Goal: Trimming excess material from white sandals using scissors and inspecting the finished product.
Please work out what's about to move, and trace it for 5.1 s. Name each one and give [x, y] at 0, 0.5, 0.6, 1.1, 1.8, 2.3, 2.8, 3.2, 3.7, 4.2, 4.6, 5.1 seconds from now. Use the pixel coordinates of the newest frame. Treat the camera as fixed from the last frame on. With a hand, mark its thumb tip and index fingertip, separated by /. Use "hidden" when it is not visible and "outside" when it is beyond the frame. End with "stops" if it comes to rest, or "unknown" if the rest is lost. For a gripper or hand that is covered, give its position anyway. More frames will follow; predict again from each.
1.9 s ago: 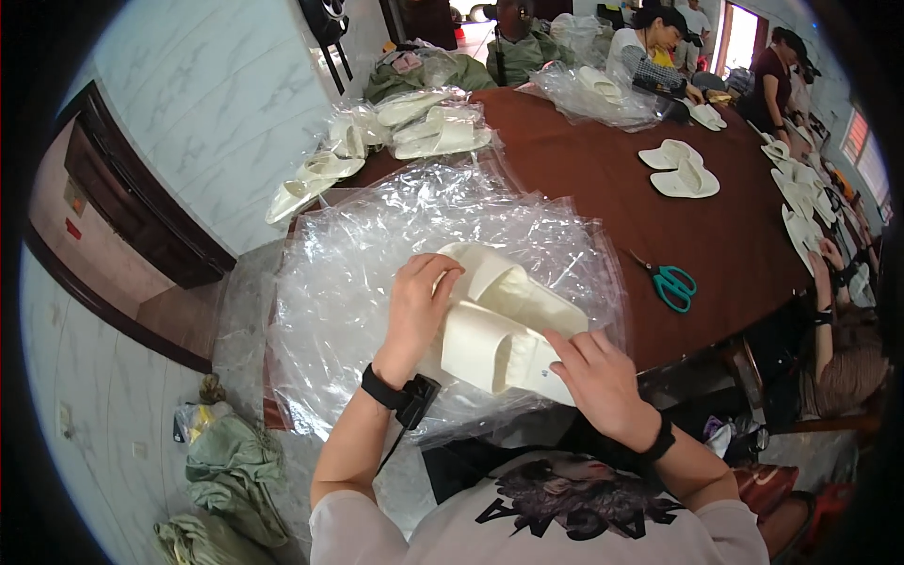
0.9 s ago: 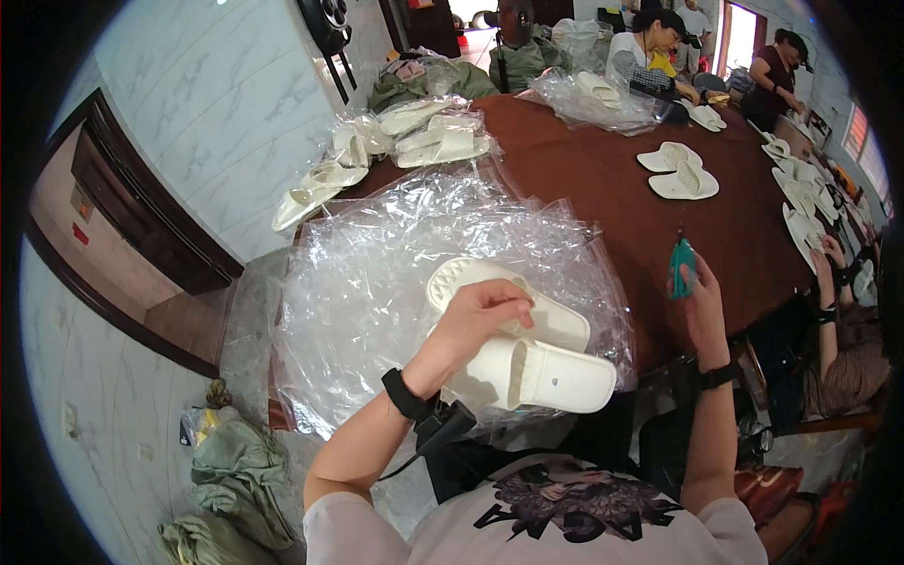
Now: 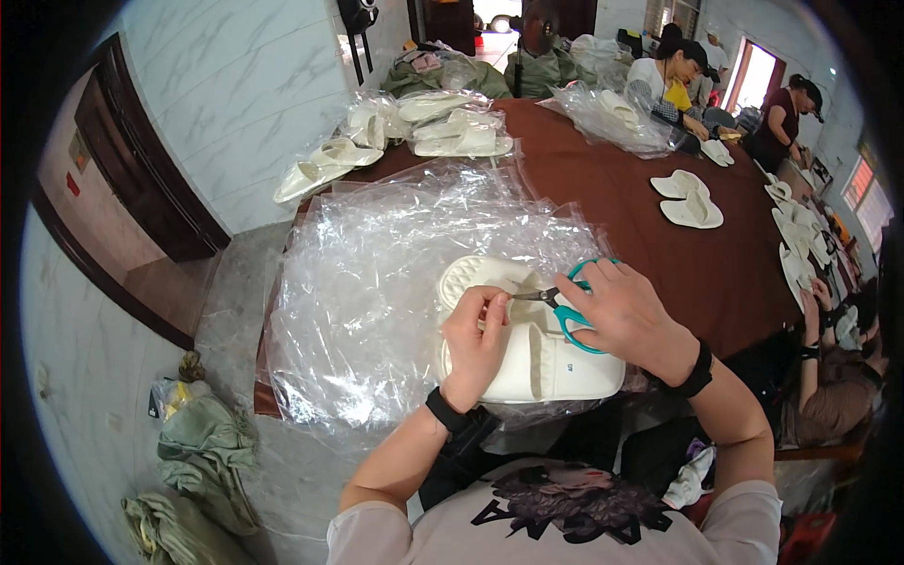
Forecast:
teal-handled scissors: [568, 299] [583, 271] [605, 262] [650, 276] stops
white slide sandal: [540, 364] [540, 366] [540, 367] [515, 360] [529, 355] [537, 355] [535, 359] [521, 356] [516, 354] [582, 296] [699, 238] [691, 271]
white slide sandal: [506, 285] [506, 285] [506, 285] [504, 289] [508, 283] [510, 283] [514, 287] [501, 285] [498, 283] [554, 226] [694, 196] [708, 246]
left hand: [501, 295]/[504, 297] [514, 303]/[521, 302] [517, 302]/[523, 301] [418, 289]/[439, 283] [164, 326]/[174, 317] [236, 324]/[236, 324] [253, 274]/[238, 251] [371, 245]/[374, 205] [424, 287]/[423, 253] [418, 287]/[414, 252] [388, 272]/[399, 239] [416, 313]/[414, 258]
right hand: [579, 330]/[564, 279] [587, 293]/[587, 261] [612, 277]/[612, 253] [547, 332]/[532, 310] [563, 334]/[544, 308] [556, 332]/[547, 310] [560, 335]/[545, 312] [551, 336]/[537, 311] [530, 318]/[530, 306] [595, 261]/[600, 249] [713, 221]/[712, 210] [563, 348]/[545, 298]

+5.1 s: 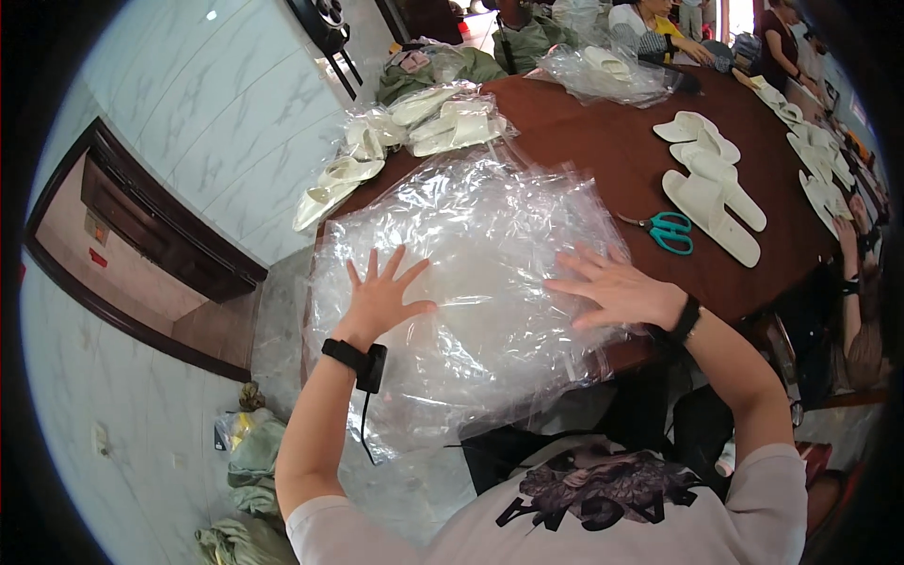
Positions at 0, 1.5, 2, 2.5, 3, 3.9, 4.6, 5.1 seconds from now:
white slide sandal: [350, 171] [361, 171] [304, 148] [365, 124] [529, 258] [493, 282] [502, 302] [510, 314]
white slide sandal: [319, 202] [324, 205] [311, 196] [329, 196] [474, 325] [488, 332] [481, 335] [480, 344]
clear plastic bag: [333, 186] [339, 186] [303, 163] [349, 142] [514, 291] [503, 310] [495, 323] [491, 336]
left hand: [438, 311]/[427, 259] [372, 192]/[372, 180] [271, 141]/[254, 135] [288, 116]/[283, 79] [415, 307]/[406, 285] [422, 315]/[409, 288] [430, 318]/[410, 285] [432, 316]/[409, 285]
right hand: [583, 320]/[556, 274] [544, 321]/[523, 286] [544, 318]/[524, 285] [542, 310]/[522, 281] [559, 275]/[548, 251] [550, 295]/[532, 261] [527, 295]/[527, 280] [527, 299]/[528, 291]

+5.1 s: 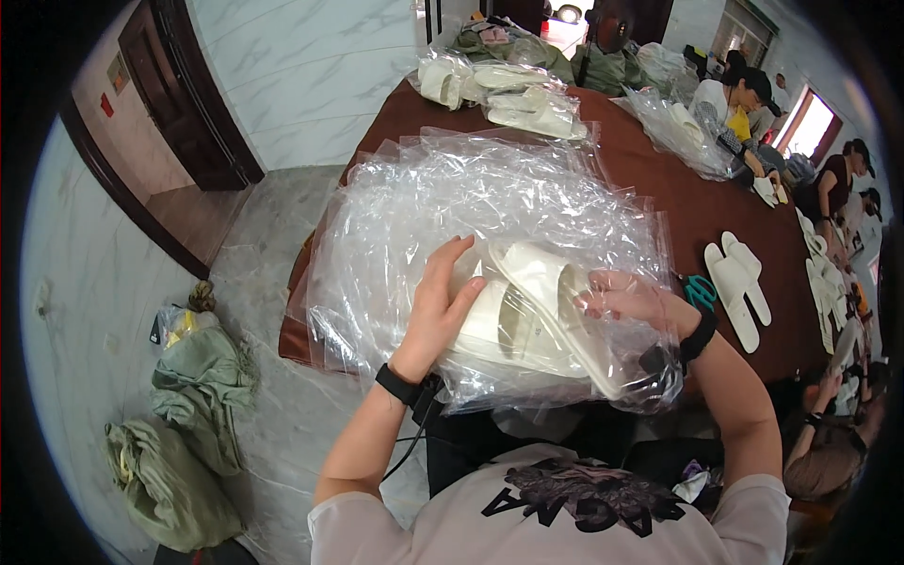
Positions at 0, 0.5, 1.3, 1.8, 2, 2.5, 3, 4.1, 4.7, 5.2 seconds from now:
white slide sandal: [558, 311] [555, 325] [605, 308] [598, 357] [600, 333] [620, 310] [657, 291] [681, 275] [641, 293] [651, 249]
white slide sandal: [508, 329] [508, 340] [519, 339] [515, 338] [518, 311] [529, 286] [571, 259] [551, 277] [604, 305] [596, 329]
clear plastic bag: [551, 328] [546, 339] [552, 332] [552, 349] [553, 328] [558, 309] [522, 302] [454, 348] [458, 267] [458, 267]
left hand: [482, 283]/[470, 241] [471, 272]/[452, 232] [466, 244]/[487, 257] [478, 231]/[490, 242] [481, 210]/[493, 221] [459, 204]/[473, 216] [437, 232]/[441, 234] [431, 279]/[413, 236] [588, 287]/[603, 253] [585, 295]/[594, 273]
right hand: [578, 303]/[573, 295] [569, 314]/[563, 311] [625, 295]/[611, 265] [613, 369]/[590, 324] [613, 351]/[599, 303] [632, 329]/[633, 277] [668, 296]/[662, 263] [717, 286]/[707, 246] [645, 292]/[650, 271] [657, 239]/[658, 220]

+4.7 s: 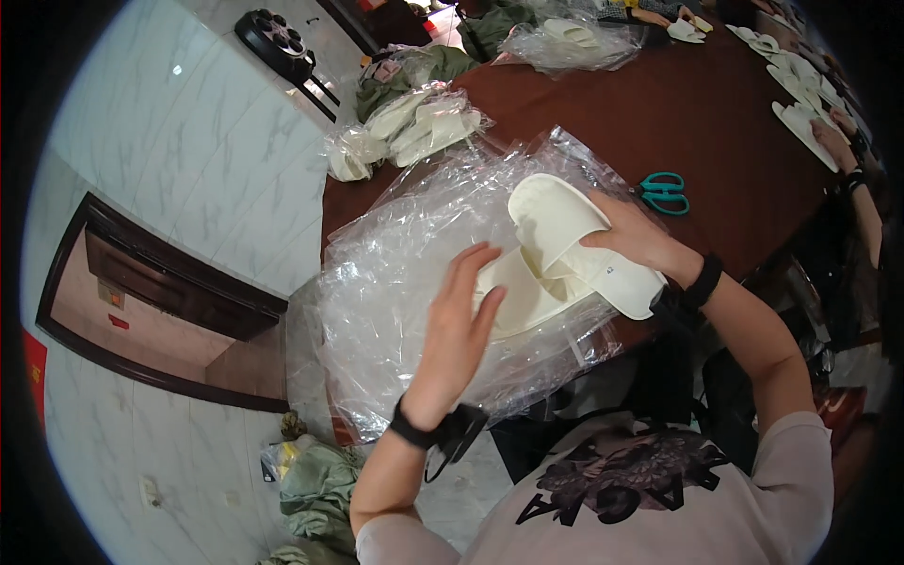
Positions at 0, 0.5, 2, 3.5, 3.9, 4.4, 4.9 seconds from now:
teal-handled scissors: [660, 194] [660, 194] [640, 253] [678, 202] stops
white slide sandal: [582, 243] [575, 191] [581, 208] [581, 208] [581, 208] [581, 208] [575, 198]
white slide sandal: [523, 294] [559, 303] [559, 301] [553, 298] [565, 289] [559, 296] [548, 292]
left hand: [498, 288]/[493, 251] [530, 280]/[530, 254] [544, 276]/[542, 270] [245, 323]/[247, 314] [240, 353]/[241, 353] [284, 340]/[280, 335] [486, 327]/[475, 295]
right hand: [585, 240]/[584, 213] [576, 177]/[569, 157] [644, 270]/[632, 219] [624, 294]/[611, 266] [631, 282]/[617, 258] [631, 285]/[615, 262] [572, 189]/[579, 198]

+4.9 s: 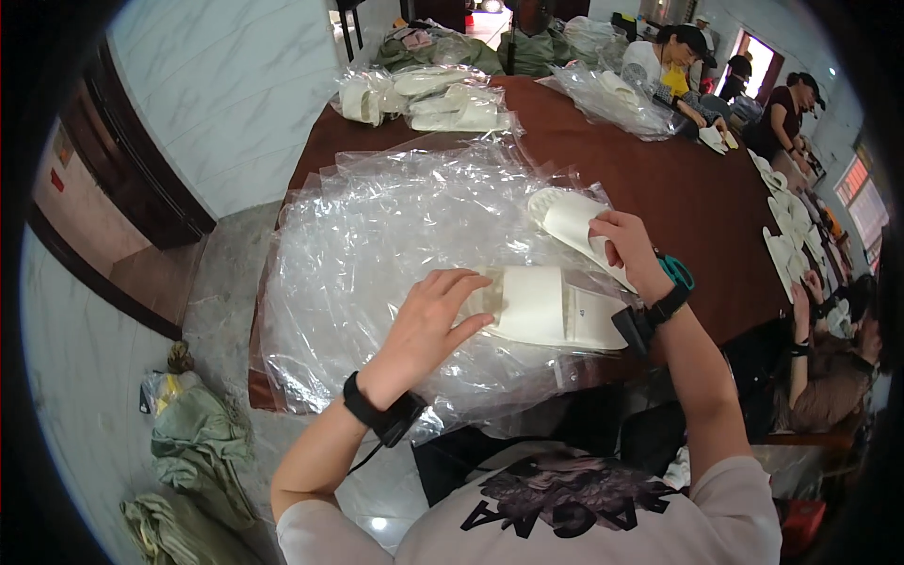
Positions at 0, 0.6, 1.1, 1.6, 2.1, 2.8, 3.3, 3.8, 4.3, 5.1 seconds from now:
white slide sandal: [586, 232] [603, 189] [639, 334] [577, 319] [689, 220] [702, 218] stops
white slide sandal: [548, 307] [550, 304] [534, 303] [530, 304] [680, 194] [701, 220] stops
white slide sandal: [456, 105] [456, 105] [456, 105] [456, 105] [456, 105] [456, 105] [472, 103] [585, 123] [570, 196] [490, 245]
white slide sandal: [460, 120] [460, 120] [460, 120] [460, 120] [460, 120] [460, 120] [476, 120] [588, 151] [620, 236] [527, 302]
clear plastic bag: [460, 112] [460, 112] [460, 112] [460, 112] [460, 112] [455, 114] [476, 111] [587, 127] [596, 208] [510, 269]
left hand: [484, 320]/[484, 283] [485, 330]/[483, 284] [484, 330]/[480, 281] [485, 333]/[476, 270] [482, 329]/[476, 284] [487, 335]/[482, 294] [488, 339]/[482, 298] [482, 328]/[476, 290] [480, 325]/[475, 289] [468, 309]/[459, 272]
right hand: [594, 223]/[592, 233] [631, 209]/[626, 207] [698, 334]/[686, 329] [613, 292]/[605, 287] [721, 211]/[716, 203] [507, 129]/[494, 118] [523, 108]/[519, 112] [629, 71]/[620, 75] [612, 212]/[613, 207] [537, 213]/[524, 203]

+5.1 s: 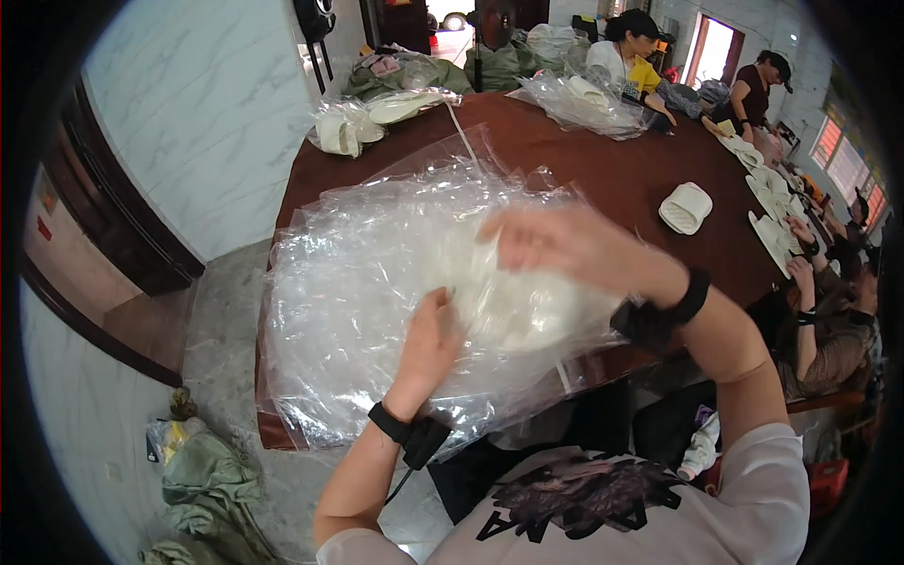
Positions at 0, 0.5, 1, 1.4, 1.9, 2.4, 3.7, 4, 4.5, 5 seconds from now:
white slide sandal: [487, 261] [511, 254] [516, 256] [524, 262] [524, 264] [539, 247] [547, 258] [540, 264] [535, 270] [701, 212]
white slide sandal: [530, 314] [532, 316] [530, 324] [533, 332] [534, 342] [552, 329] [548, 325] [544, 334] [541, 341] [676, 269]
clear plastic bag: [508, 282] [526, 286] [530, 293] [531, 299] [526, 304] [535, 295] [523, 296] [510, 302] [504, 305] [486, 293]
left hand: [470, 326]/[458, 291] [435, 303]/[429, 277] [434, 308]/[432, 277] [435, 308]/[431, 278] [432, 308]/[431, 280] [442, 310]/[435, 281] [395, 322]/[402, 293] [420, 282]/[412, 257] [396, 281]/[407, 262] [374, 281]/[374, 262]
right hand: [533, 225]/[518, 216] [590, 278]/[585, 265] [576, 293]/[574, 240] [587, 323]/[579, 248] [602, 317]/[595, 264] [600, 302]/[592, 243] [600, 272]/[604, 252] [602, 269]/[591, 257] [588, 273]/[593, 255] [735, 239]/[735, 231]

